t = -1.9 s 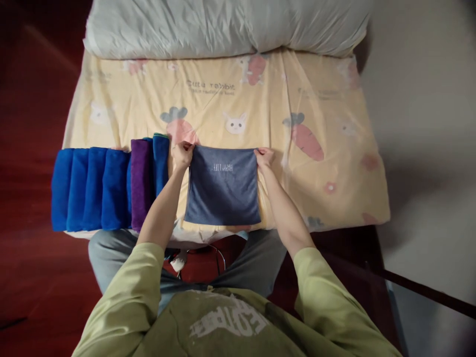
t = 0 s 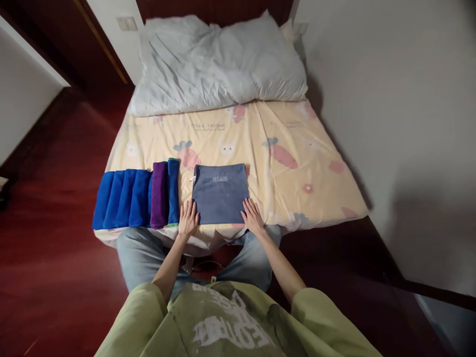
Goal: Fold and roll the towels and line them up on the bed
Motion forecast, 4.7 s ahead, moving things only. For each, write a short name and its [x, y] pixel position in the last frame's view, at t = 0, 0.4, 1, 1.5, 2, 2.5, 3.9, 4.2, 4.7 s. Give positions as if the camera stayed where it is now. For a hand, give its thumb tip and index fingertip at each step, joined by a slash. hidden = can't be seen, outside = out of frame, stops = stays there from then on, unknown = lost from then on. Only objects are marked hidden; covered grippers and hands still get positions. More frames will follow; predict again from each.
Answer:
left hand: [198, 215]/[198, 202] [196, 228]/[202, 218] [196, 225]/[201, 217] [190, 220]/[195, 216] [192, 214]/[194, 213] [192, 214]/[194, 212] [195, 214]/[198, 213] [194, 214]/[197, 212] [196, 221]/[200, 216]
right hand: [242, 212]/[240, 201] [246, 225]/[239, 218] [250, 222]/[243, 216] [252, 217]/[247, 213] [251, 212]/[250, 211] [250, 208]/[250, 209] [249, 210]/[248, 211] [251, 211]/[248, 212] [252, 219]/[247, 212]

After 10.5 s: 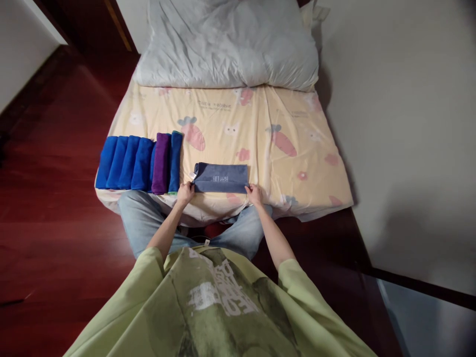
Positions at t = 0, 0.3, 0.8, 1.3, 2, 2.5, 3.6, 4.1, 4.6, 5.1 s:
left hand: [193, 185]/[193, 186] [195, 186]/[198, 183] [197, 187]/[202, 182] [189, 193]/[195, 185] [191, 181]/[190, 187] [193, 182]/[194, 180] [192, 175]/[194, 172] [197, 175]/[200, 175] [198, 175]/[203, 174] [195, 163]/[199, 164]
right hand: [246, 187]/[247, 187] [245, 188]/[242, 185] [245, 190]/[239, 184] [246, 195]/[240, 188] [244, 184]/[244, 185] [244, 187]/[240, 185] [245, 180]/[244, 177] [244, 180]/[241, 180] stops

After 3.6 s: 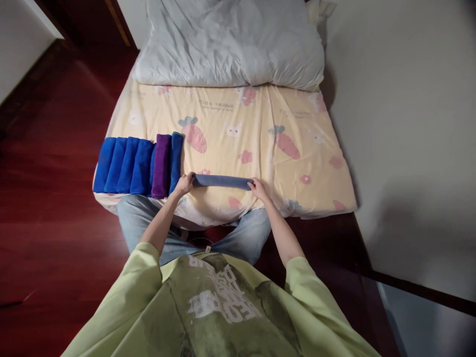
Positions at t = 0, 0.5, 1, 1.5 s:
left hand: [193, 179]/[195, 175] [198, 179]/[201, 178] [199, 179]/[204, 177] [196, 166]/[201, 167]

